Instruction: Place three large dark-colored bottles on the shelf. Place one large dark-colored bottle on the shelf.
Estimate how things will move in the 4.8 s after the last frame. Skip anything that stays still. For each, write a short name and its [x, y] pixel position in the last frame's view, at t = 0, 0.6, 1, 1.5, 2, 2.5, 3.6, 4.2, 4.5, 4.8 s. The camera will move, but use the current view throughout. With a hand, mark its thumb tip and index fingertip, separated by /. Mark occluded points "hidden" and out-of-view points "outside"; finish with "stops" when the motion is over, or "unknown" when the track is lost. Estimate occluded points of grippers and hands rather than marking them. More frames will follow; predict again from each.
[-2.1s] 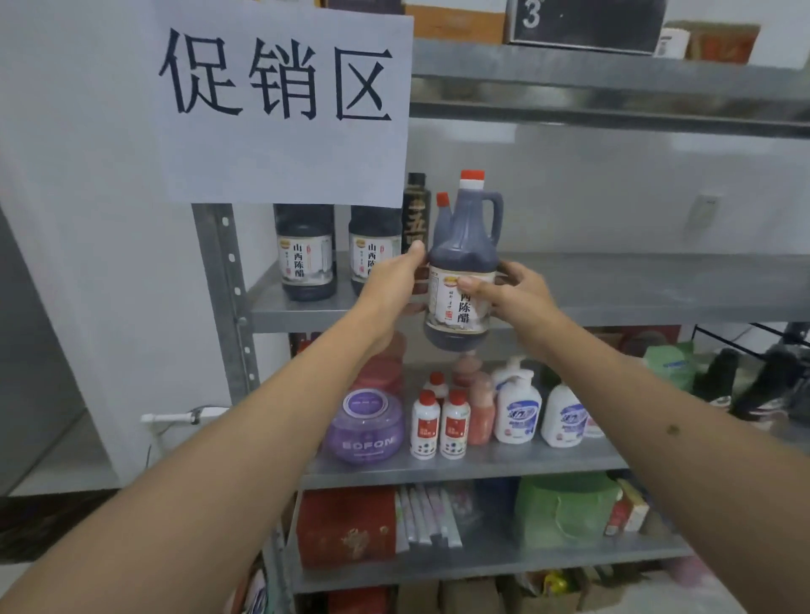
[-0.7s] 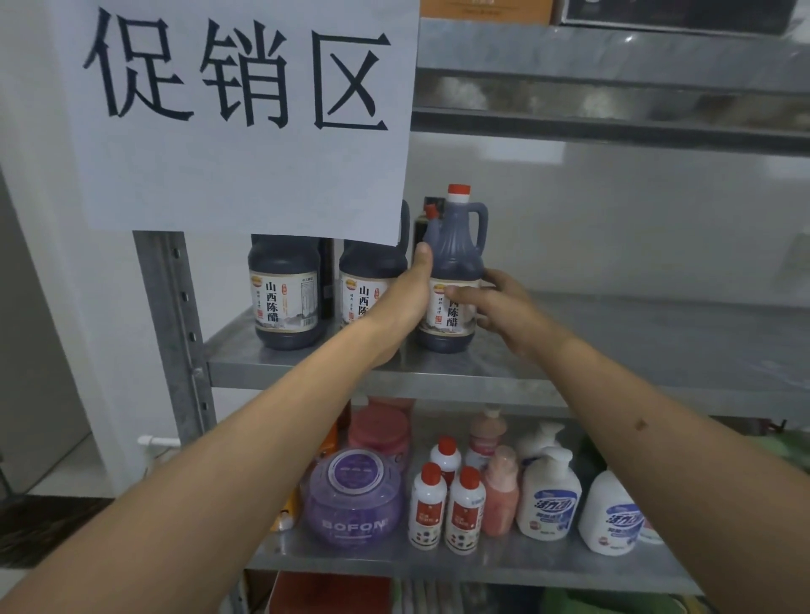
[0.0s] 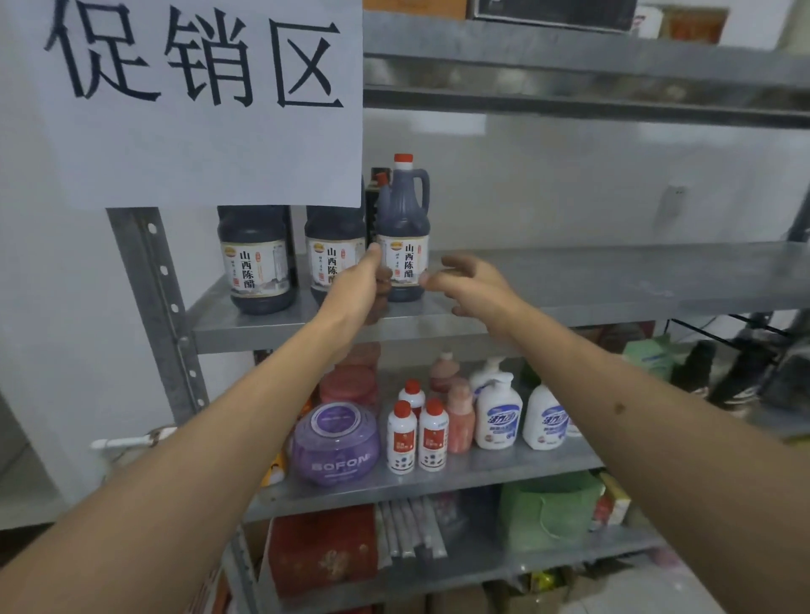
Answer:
left hand: [376, 245]/[400, 274] [464, 325]/[475, 336] [704, 531]/[707, 551] unknown
right hand: [421, 279]/[441, 260] [554, 321]/[547, 329] outside/[771, 528] unknown

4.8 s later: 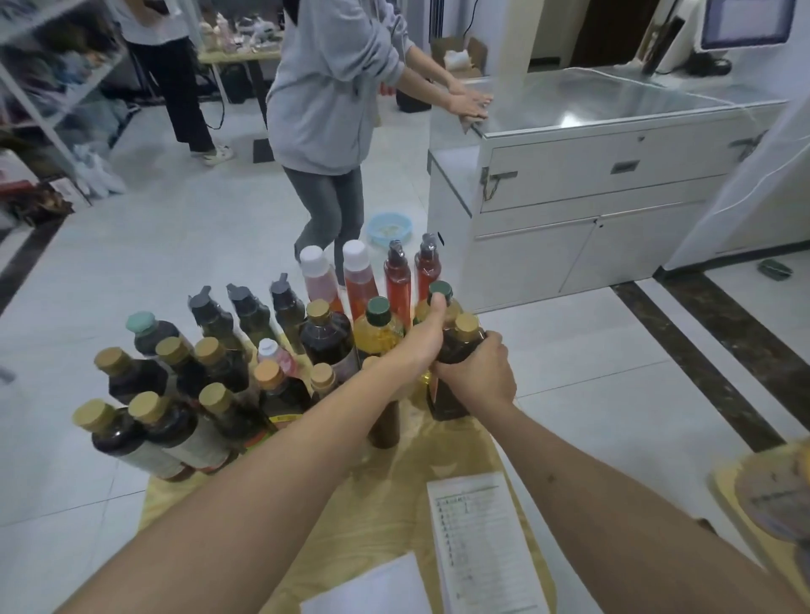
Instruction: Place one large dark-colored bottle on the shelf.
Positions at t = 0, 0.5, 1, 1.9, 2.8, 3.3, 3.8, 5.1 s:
large soy sauce bottle with gold cap: [456, 370] [466, 392] [393, 488] outside hidden hidden hidden hidden
left hand: [437, 291]/[454, 321] [450, 326]/[457, 339] [360, 514]/[380, 416] unknown
right hand: [425, 363]/[477, 341] [457, 385]/[502, 344] [377, 517]/[393, 402] unknown

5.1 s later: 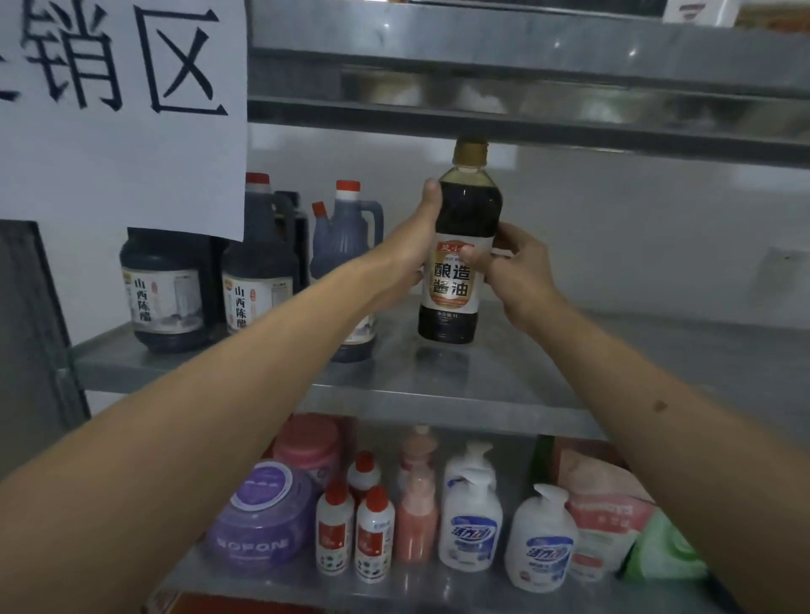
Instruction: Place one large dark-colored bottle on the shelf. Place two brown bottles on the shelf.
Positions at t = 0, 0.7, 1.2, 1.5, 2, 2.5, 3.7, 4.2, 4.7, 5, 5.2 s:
large soy sauce bottle with gold cap: [458, 246] [433, 242] [433, 243] [431, 243] [429, 244] [426, 244] [419, 308] [419, 308] hidden hidden hidden
left hand: [436, 185]/[459, 212] [418, 162]/[438, 198] [418, 172]/[441, 205] [419, 169]/[436, 205] [420, 165]/[437, 202] [429, 179]/[438, 210] outside unknown
right hand: [460, 249]/[478, 224] [435, 245]/[447, 230] [435, 236]/[438, 232] [436, 237]/[438, 233] [433, 235]/[447, 232] [440, 238]/[448, 248] outside unknown

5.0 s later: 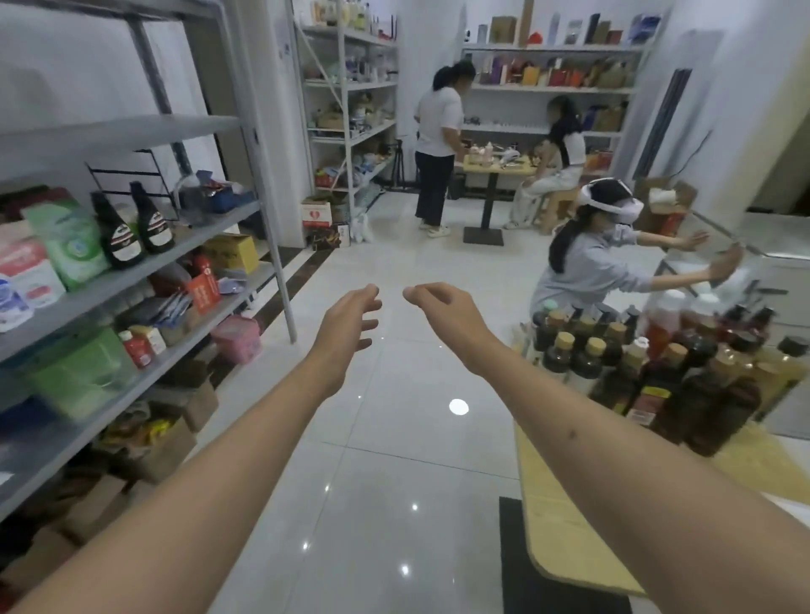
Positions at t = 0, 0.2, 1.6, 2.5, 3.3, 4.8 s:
brown sesame oil bottle with red label: [737, 403] [737, 403] [737, 403] [786, 394] [685, 364] [90, 315]
left hand: [374, 287]/[382, 292] [478, 315]/[482, 320] [756, 344]/[749, 367] [798, 341]/[799, 357] [712, 326]/[666, 323] [51, 312]/[26, 278]
right hand: [406, 289]/[407, 290] [510, 320]/[506, 318] [762, 384]/[773, 377] outside/[802, 326] [708, 275]/[683, 279] [116, 302]/[95, 294]

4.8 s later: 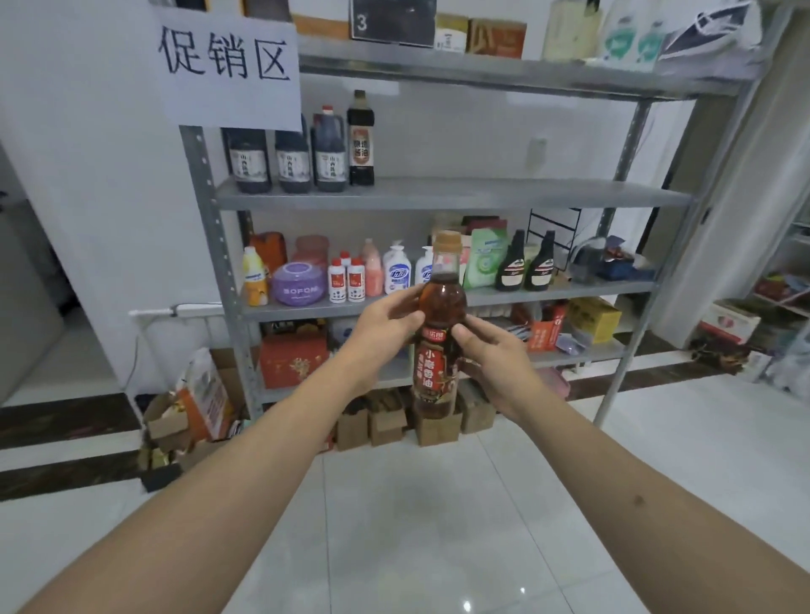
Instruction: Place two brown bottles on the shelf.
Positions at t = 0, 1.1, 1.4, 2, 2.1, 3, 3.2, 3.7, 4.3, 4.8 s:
brown sesame oil bottle with red label: [439, 329] [383, 162] [375, 141] [364, 149] stops
left hand: [419, 317]/[425, 288] [370, 157]/[373, 161] [365, 137]/[365, 137] [359, 124]/[367, 135] [360, 124]/[370, 135] [362, 150]/[367, 160] [360, 151]/[366, 163] [355, 176]/[364, 186] [412, 245]/[419, 243] [463, 329]/[466, 315]
right hand: [456, 332]/[452, 317] [390, 157]/[385, 156] [383, 138]/[380, 138] [371, 146]/[368, 142] [370, 147]/[367, 143] [378, 158]/[374, 160] [385, 158]/[381, 164] [398, 182]/[394, 190] [477, 259]/[485, 261] [524, 361]/[551, 351]

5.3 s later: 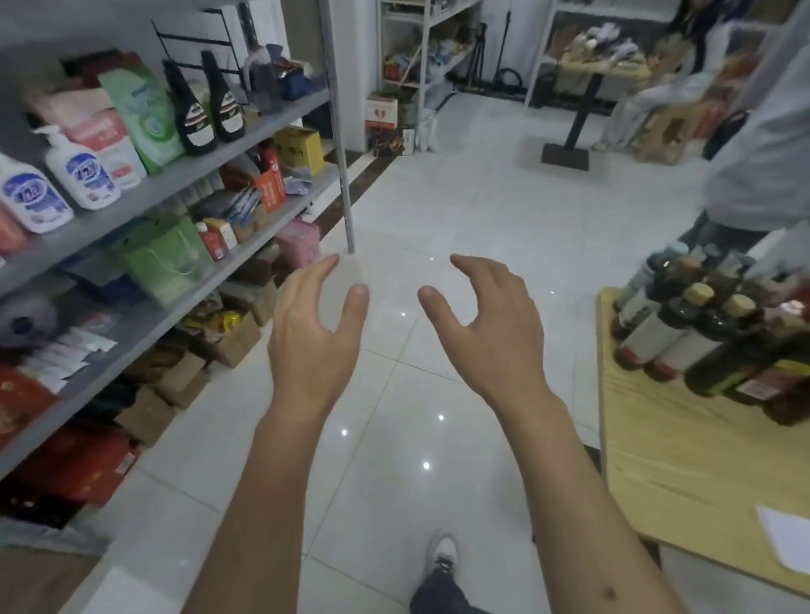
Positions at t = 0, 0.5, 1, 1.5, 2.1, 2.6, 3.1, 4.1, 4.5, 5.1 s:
brown sesame oil bottle with red label: hidden outside outside outside outside outside outside [678, 343] [491, 352] [237, 267]
left hand: [357, 282]/[338, 253] [632, 353]/[600, 305] outside outside outside outside outside [783, 318]/[711, 307] [597, 322]/[507, 318] [238, 259]/[190, 238]
right hand: [428, 286]/[452, 255] [695, 373]/[723, 340] outside outside outside outside outside [792, 281]/[749, 268] [556, 388]/[535, 352] [277, 281]/[251, 247]

